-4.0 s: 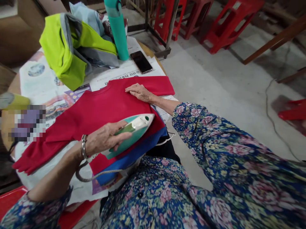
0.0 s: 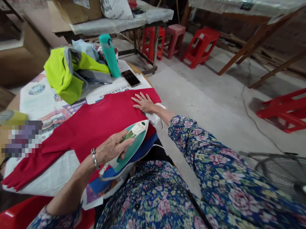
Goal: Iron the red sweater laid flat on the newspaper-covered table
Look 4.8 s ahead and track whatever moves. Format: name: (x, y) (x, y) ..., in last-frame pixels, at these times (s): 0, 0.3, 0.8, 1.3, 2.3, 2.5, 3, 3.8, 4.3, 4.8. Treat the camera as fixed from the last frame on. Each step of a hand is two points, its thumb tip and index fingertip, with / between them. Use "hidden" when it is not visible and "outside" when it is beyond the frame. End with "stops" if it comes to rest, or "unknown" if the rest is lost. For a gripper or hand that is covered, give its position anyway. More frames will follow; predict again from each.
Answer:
white and teal iron: (128, 144) (128, 162) (127, 135) (117, 161) (104, 145) (116, 152) (117, 141) (130, 140) (131, 129) (128, 123)
left hand: (136, 139)/(127, 144) (136, 157)/(127, 162) (132, 129)/(124, 136) (116, 150)/(111, 161) (104, 135)/(99, 148) (118, 147)/(112, 161) (120, 130)/(114, 142) (130, 126)/(130, 136) (98, 126)/(99, 123) (77, 126)/(77, 123)
right hand: (133, 106)/(130, 98) (132, 105)/(130, 97) (134, 104)/(130, 98) (135, 105)/(132, 98) (136, 117)/(130, 99) (135, 116)/(131, 99) (134, 106)/(130, 99) (136, 108)/(133, 106) (126, 124)/(132, 119) (119, 120)/(131, 118)

